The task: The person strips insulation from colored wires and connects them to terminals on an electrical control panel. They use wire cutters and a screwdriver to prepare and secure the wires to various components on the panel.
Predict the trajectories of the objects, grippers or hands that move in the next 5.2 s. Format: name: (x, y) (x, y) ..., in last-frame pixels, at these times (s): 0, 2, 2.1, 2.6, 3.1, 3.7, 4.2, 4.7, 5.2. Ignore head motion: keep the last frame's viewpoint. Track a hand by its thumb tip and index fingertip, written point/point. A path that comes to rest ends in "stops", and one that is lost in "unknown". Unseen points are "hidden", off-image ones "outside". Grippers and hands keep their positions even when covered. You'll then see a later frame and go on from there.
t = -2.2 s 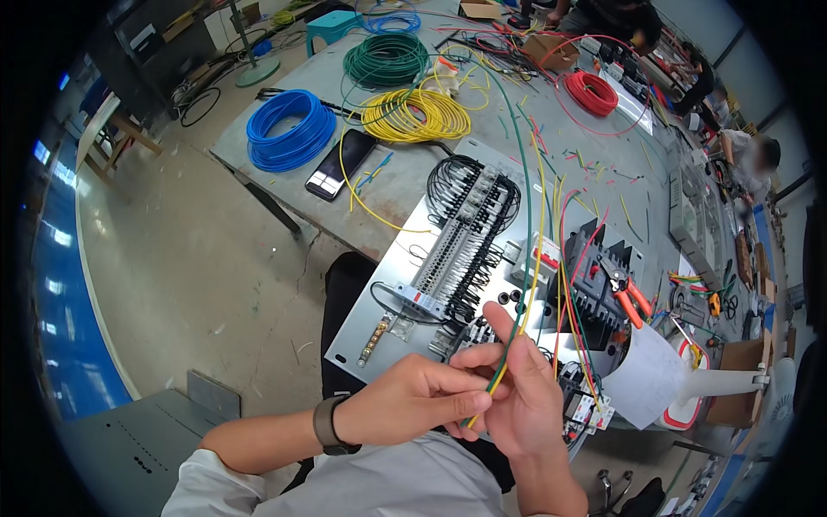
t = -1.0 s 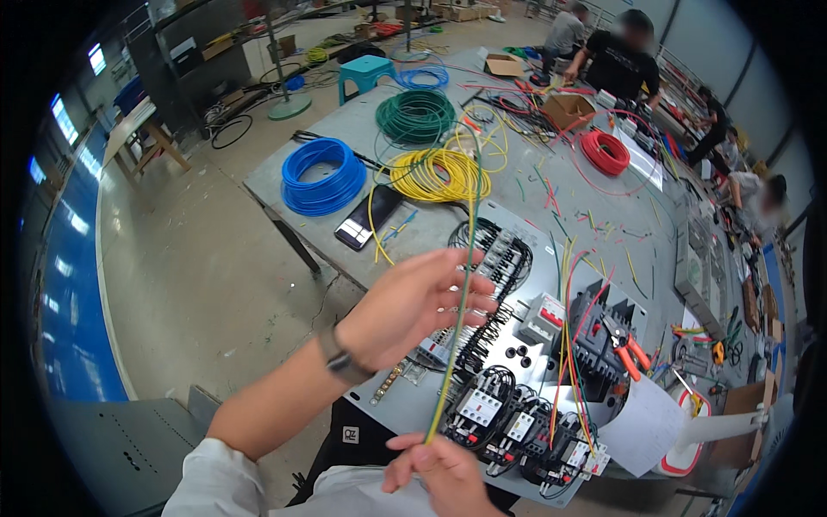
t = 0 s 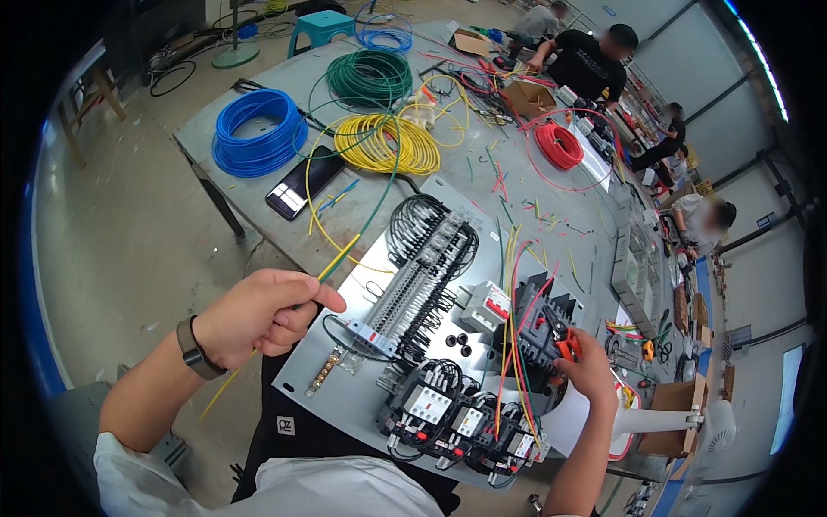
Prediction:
orange-handled wire cutters: (562, 339) (364, 274) (394, 275) (566, 338) stops
yellow wire piece: (282, 314) (278, 329) (270, 332) (262, 335) (275, 333) (254, 315) (446, 231) (491, 241) (481, 225)
green wire piece: (287, 311) (284, 329) (275, 333) (270, 334) (283, 330) (264, 308) (465, 212) (495, 245) (476, 227)
red wire piece: hidden hidden hidden hidden (580, 172) (562, 167) (641, 259) (592, 256) (584, 280)
left hand: (313, 285)/(336, 310) (298, 308)/(320, 334) (291, 303)/(313, 328) (275, 317)/(293, 341) (284, 325)/(301, 345) (273, 288)/(294, 315) (538, 121)/(568, 150) (593, 98)/(616, 112) (564, 112)/(576, 117)
right hand: (560, 367)/(574, 331) (359, 282)/(369, 285) (390, 283)/(403, 283) (558, 345)/(575, 331) (587, 235)/(591, 216) (578, 171)/(568, 159) (611, 275)/(612, 267) (549, 341)/(534, 328) (528, 372)/(503, 367)

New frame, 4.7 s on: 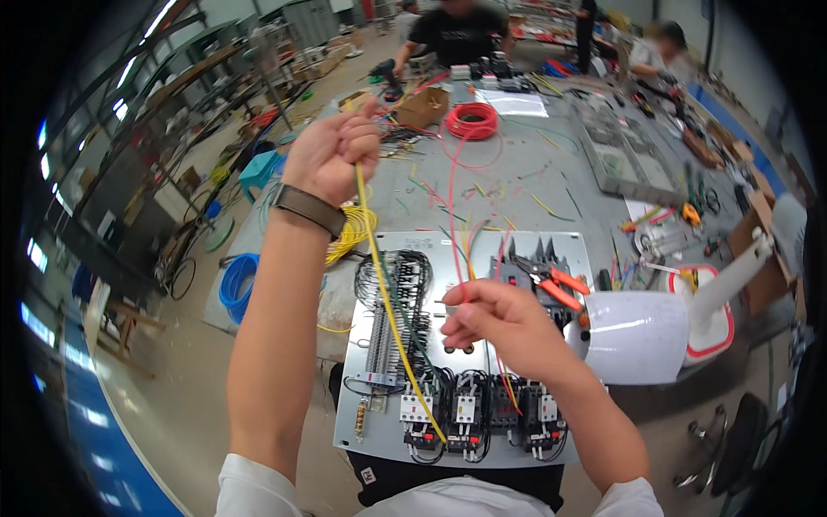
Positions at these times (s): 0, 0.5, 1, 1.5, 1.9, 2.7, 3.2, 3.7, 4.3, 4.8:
orange-handled wire cutters: (549, 278) (549, 278) (549, 278) (549, 278) (549, 278) (560, 268) (516, 229) (451, 179) (440, 174) (494, 171)
yellow wire piece: (377, 265) (400, 250) (427, 226) (482, 223) (469, 240) (368, 233) (351, 237) (347, 243) (337, 247) (329, 251)
green wire piece: (382, 265) (396, 255) (423, 229) (480, 223) (471, 235) (374, 224) (360, 221) (352, 229) (342, 238) (332, 247)
red wire piece: (452, 213) (468, 235) (476, 232) (494, 220) (474, 228) (375, 221) (359, 224) (354, 230) (343, 242) (334, 252)
left hand: (358, 109)/(378, 99) (383, 124)/(394, 117) (398, 114)/(413, 108) (487, 195)/(515, 205) (477, 215)/(492, 228) (365, 235)/(378, 251) (347, 243)/(360, 256) (342, 252)/(355, 264) unknown
right hand: (463, 308)/(448, 305) (464, 345)/(444, 351) (468, 344)/(446, 349) (486, 326)/(466, 320) (501, 334)/(497, 310) (562, 275)/(567, 268) (523, 209)/(499, 225) (446, 193)/(443, 186) (431, 185)/(430, 179) (486, 181)/(490, 188)

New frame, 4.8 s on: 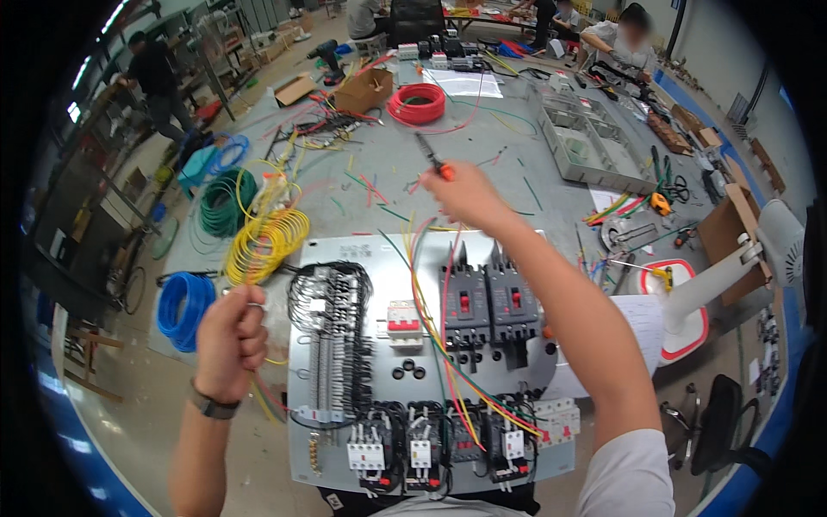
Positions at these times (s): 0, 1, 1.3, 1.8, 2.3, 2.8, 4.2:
orange-handled wire cutters: (439, 167) (611, 313) stops
yellow wire piece: (246, 287) (332, 333) (305, 349) (267, 398) (299, 454) (487, 281) (430, 328)
green wire piece: (249, 282) (336, 327) (310, 336) (259, 394) (283, 445) (483, 262) (440, 335)
red wire piece: (251, 290) (342, 359) (321, 353) (296, 424) (290, 445) (493, 300) (451, 368)
left hand: (239, 290)/(254, 304) (322, 400)/(358, 428) (308, 393)/(340, 428) (212, 326)/(242, 362) (161, 309)/(190, 323) (383, 419)/(386, 398) (453, 346)/(451, 349)
right hand: (429, 180)/(435, 186) outside/(388, 497) (408, 502)/(396, 493) (418, 503)/(409, 495) (435, 512)/(430, 497) (538, 419)/(537, 418) (479, 402)/(476, 378)

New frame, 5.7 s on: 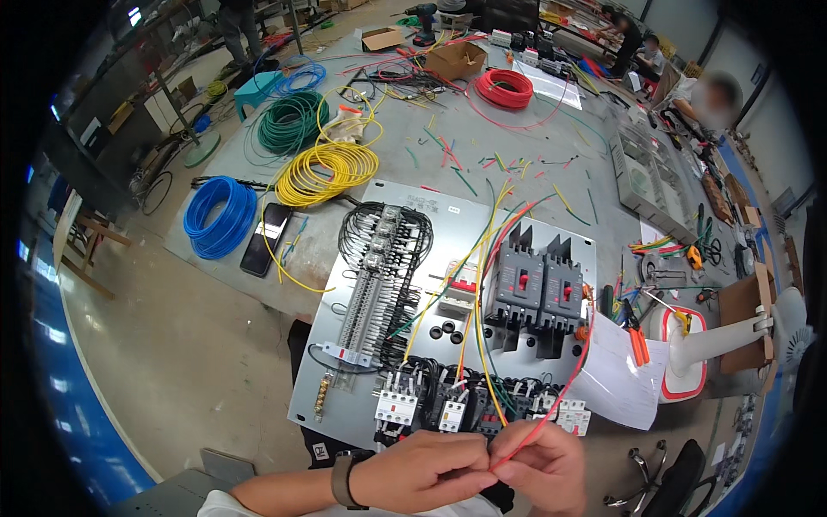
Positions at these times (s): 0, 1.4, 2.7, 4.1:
red wire piece: (566, 388) (583, 393) (536, 461) (519, 461)
left hand: (490, 483)/(472, 480) (478, 501)/(457, 499) outside (416, 506)/(422, 508)
right hand: (496, 471)/(499, 453) (483, 491)/(483, 480) (649, 354)/(650, 350) (619, 397)/(603, 396)

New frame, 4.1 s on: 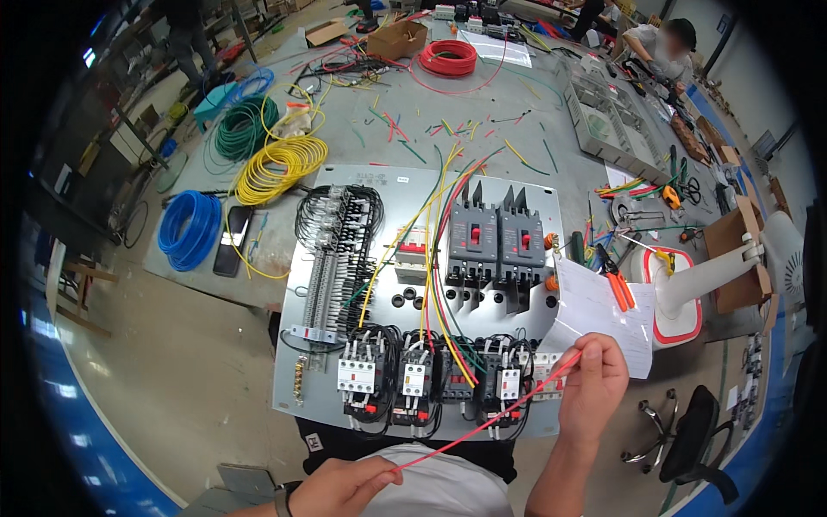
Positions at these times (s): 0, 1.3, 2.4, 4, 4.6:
red wire piece: (492, 421) (593, 356) (564, 348) (511, 355) (533, 266)
left hand: (395, 479)/(402, 481) (453, 477)/(440, 473) (436, 486)/(403, 483) (388, 487)/(371, 483) (439, 454)/(430, 456)
right hand: (595, 341)/(578, 342) (494, 442)/(499, 427) (510, 413)/(528, 394) (612, 210)/(601, 217) (503, 357)/(501, 350)

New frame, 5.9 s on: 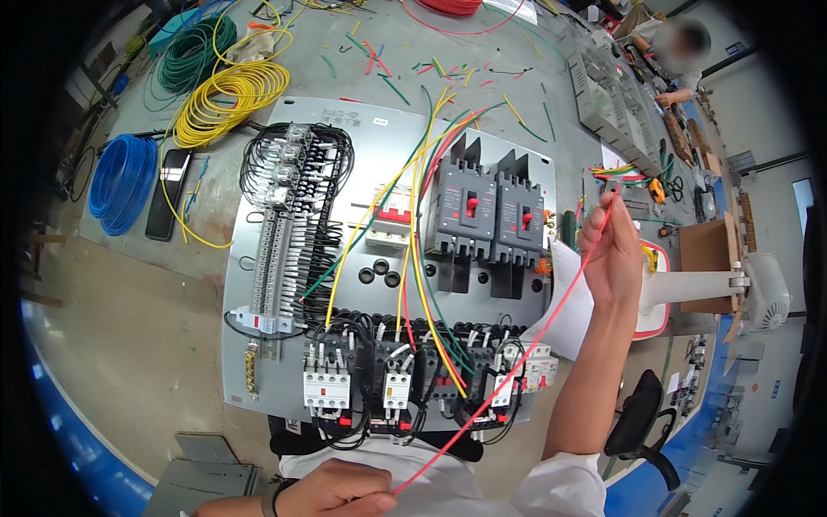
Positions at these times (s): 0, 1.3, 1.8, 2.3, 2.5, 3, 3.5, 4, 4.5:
yellow wire piece: (379, 203) (379, 203) (379, 203) (379, 203) (409, 170) (381, 163) (404, 226) (601, 301) (593, 310)
red wire piece: (523, 358) (418, 259) (347, 113) (377, 136) stops
left hand: (395, 504)/(373, 509) (336, 473)/(309, 477) (319, 210)/(292, 237) (340, 210)/(312, 229) (341, 280)/(308, 291) (290, 252)/(286, 260) (288, 384)/(301, 390) (454, 488)/(430, 483) (473, 486)/(439, 482)
right hand: (624, 201)/(607, 198) (507, 209)/(484, 185) (468, 253)/(456, 240) (464, 255)/(452, 246) (460, 256)/(449, 247) (521, 249)/(507, 237) (494, 352)/(483, 326) (527, 424)/(513, 419) (475, 466)/(491, 444)

